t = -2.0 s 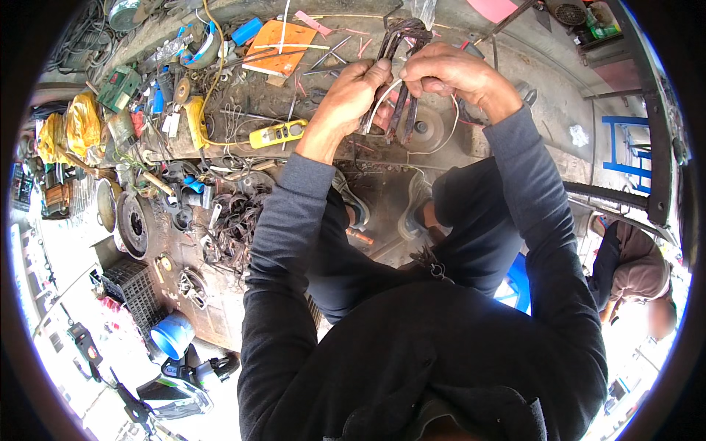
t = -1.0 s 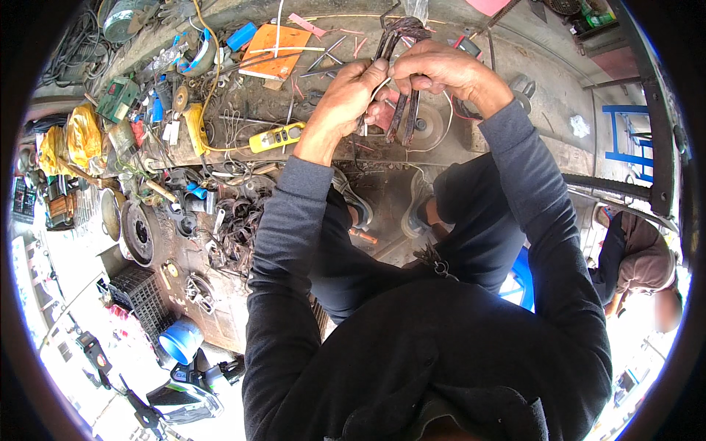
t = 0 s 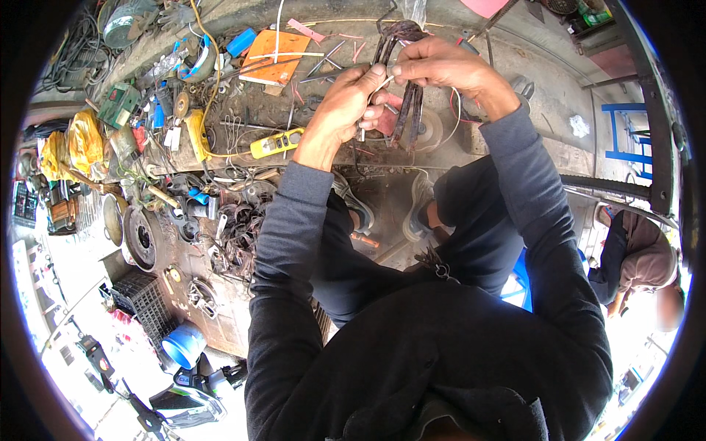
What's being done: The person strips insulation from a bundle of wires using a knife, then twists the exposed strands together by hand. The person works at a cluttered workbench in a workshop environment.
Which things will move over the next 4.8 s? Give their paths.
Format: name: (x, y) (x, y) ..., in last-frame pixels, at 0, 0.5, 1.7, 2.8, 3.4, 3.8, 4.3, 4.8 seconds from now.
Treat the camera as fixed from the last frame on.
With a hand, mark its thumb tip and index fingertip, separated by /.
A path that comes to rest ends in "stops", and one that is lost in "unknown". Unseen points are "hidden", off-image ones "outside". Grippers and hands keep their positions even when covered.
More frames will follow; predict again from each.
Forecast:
dark copper wire coil bundle: (399, 44) (397, 43) (387, 104) (364, 105) stops
white cord: (392, 77) (396, 67) (381, 110) (373, 119) (375, 126) stops
left hand: (381, 65)/(389, 80) (381, 64)/(385, 83) (380, 110)/(379, 120) (348, 147)/(348, 144) (363, 164)/(366, 172) stops
right hand: (393, 75)/(400, 82) (401, 64)/(406, 64) (387, 109)/(389, 104) (379, 113)/(382, 110) (376, 117)/(381, 115) stops

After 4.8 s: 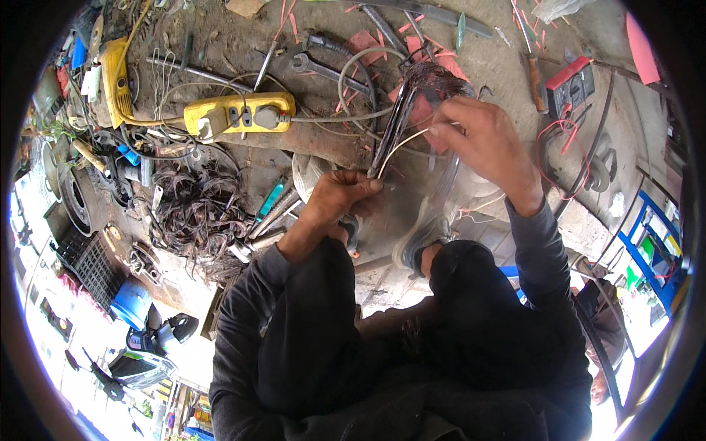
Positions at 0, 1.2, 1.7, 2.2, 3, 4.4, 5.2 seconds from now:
white cord: (426, 130) (422, 93) (417, 89) (415, 89) (416, 87) (418, 85) (422, 83)
left hand: (375, 183)/(377, 189) (377, 181)/(374, 190) (377, 181)/(375, 188) (377, 181)/(373, 190) (376, 183)/(371, 192) (407, 83)/(415, 58) (412, 84)/(424, 58)
right hand: (441, 128)/(447, 128) (432, 98)/(450, 100) (429, 93)/(448, 88) (430, 92)/(449, 69) (429, 89)/(447, 70) stops

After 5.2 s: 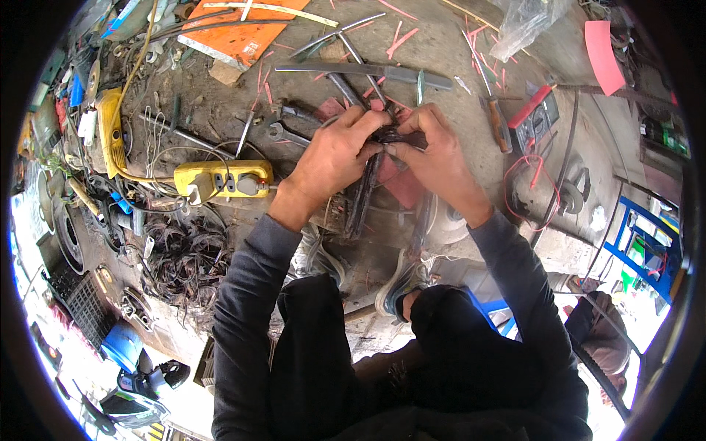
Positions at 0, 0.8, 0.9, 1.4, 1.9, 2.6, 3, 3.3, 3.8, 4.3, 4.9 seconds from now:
dark copper wire coil bundle: (390, 141) (401, 146) (401, 145) (400, 144) (413, 145) (415, 151) (410, 145) (407, 144) (404, 144) (403, 143) (409, 142)
white cord: (386, 144) (404, 144) (403, 144) (401, 144) (420, 140) (426, 142) (422, 137) (419, 135) (413, 136) (412, 134) (419, 127)
left hand: (376, 145)/(386, 121) (375, 146)/(385, 125) (375, 146)/(385, 125) (369, 146)/(382, 122) (410, 146)/(416, 123) (407, 138)/(405, 126) (395, 131)/(391, 120) (392, 129)/(388, 119) (387, 129)/(382, 120) (387, 129)/(382, 119) (400, 127)/(395, 113)
right hand: (398, 147)/(407, 128) (429, 148)/(437, 142) (428, 145)/(435, 139) (423, 144)/(425, 133) (422, 143)/(424, 132) (438, 143)/(441, 130) (437, 155)/(441, 153) (435, 151)/(431, 157) (431, 149)/(415, 147) (428, 146)/(416, 142) (440, 145)/(429, 145)

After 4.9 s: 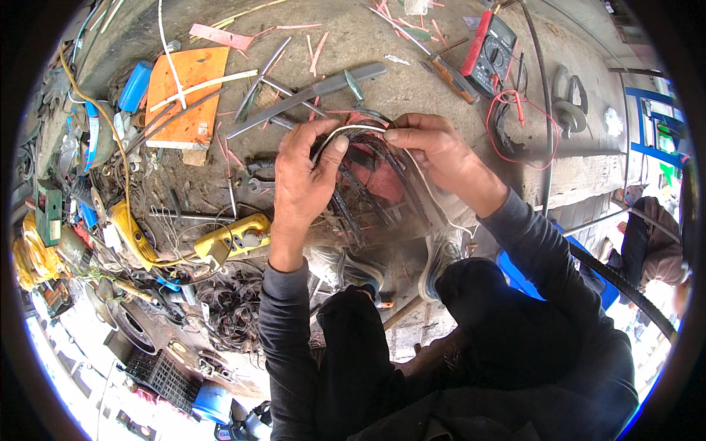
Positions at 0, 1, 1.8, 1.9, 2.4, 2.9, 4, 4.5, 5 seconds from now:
dark copper wire coil bundle: (362, 146) (374, 146) (372, 157) stops
white cord: (364, 127) (389, 140) (403, 160) (404, 167) (401, 166) (410, 165) stops
left hand: (345, 138)/(336, 127) (383, 129)/(374, 130) (371, 125)/(368, 122) (371, 124)/(366, 121) stops
right hand: (392, 134)/(385, 137) (397, 135)/(389, 141) (457, 212)/(448, 208) (459, 215)/(452, 213) (432, 230)/(433, 208) (456, 221)/(446, 227) (456, 216)/(451, 220) stops

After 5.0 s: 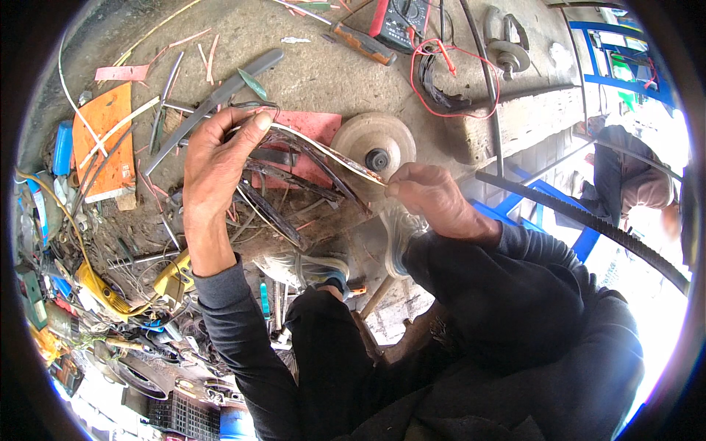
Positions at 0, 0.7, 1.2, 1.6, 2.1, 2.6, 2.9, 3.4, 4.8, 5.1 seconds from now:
dark copper wire coil bundle: (281, 150) (280, 148) (279, 149) (278, 148) (278, 148) (278, 150) (271, 133) hidden (422, 67) (513, 50)
white cord: (325, 150) (324, 148) (325, 149) (326, 150) (325, 148) (334, 139) (483, 21) hidden hidden hidden
left hand: (267, 118)/(265, 116) (268, 116)/(266, 116) (266, 117)/(264, 116) (264, 114)/(264, 117) (264, 115)/(264, 115) (261, 106)/(256, 119) (251, 120)/(232, 108) (404, 102)/(386, 92) (435, 56)/(425, 60) (517, 50)/(502, 32)
right hand: (394, 188)/(392, 192) (394, 185)/(390, 191) (393, 186)/(389, 191) (393, 188)/(389, 192) (394, 185)/(389, 189) (414, 184)/(409, 182) (540, 172)/(529, 177) unknown

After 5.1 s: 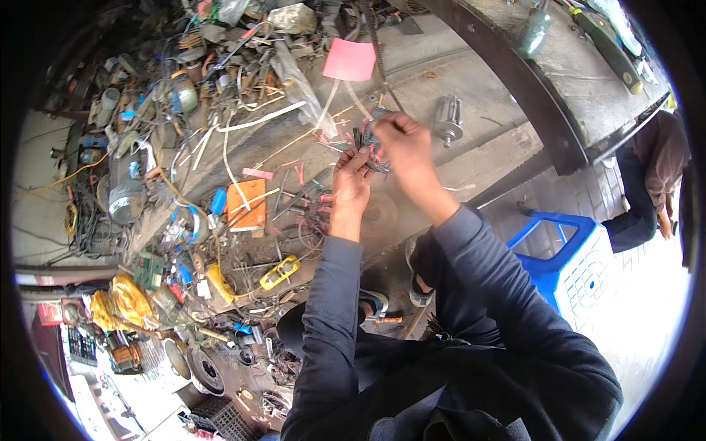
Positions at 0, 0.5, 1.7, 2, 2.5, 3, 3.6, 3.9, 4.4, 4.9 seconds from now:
dark copper wire coil bundle: (366, 150) (351, 173) (319, 192) (289, 204) (335, 188) (348, 184) (364, 191) (365, 206) (355, 205) (361, 180)
white cord: (349, 88) (317, 129) (309, 135) (322, 113) (390, 90) (376, 108) (366, 132) (360, 151) (359, 150) (397, 87)
small copper coil section: hidden hidden (363, 195) (381, 204) (408, 174) (394, 159) (383, 170) (377, 176) (373, 170) (383, 154)
left hand: (364, 150)/(360, 146) (354, 194)/(344, 185) (341, 187)/(335, 190) (287, 185)/(285, 191) (338, 191)/(330, 186) (352, 180)/(346, 169) (374, 200)/(373, 189) (374, 215)/(370, 206) (361, 214)/(354, 194) (344, 182)/(361, 183)
right hand: (379, 126)/(374, 126) (348, 143)/(344, 148) (357, 155)/(359, 158) (379, 156)/(382, 159) (415, 131)/(413, 134) (389, 136)/(385, 138) (380, 143)/(380, 148) (375, 147)/(376, 149) (370, 155)/(370, 151) (386, 136)/(385, 135)

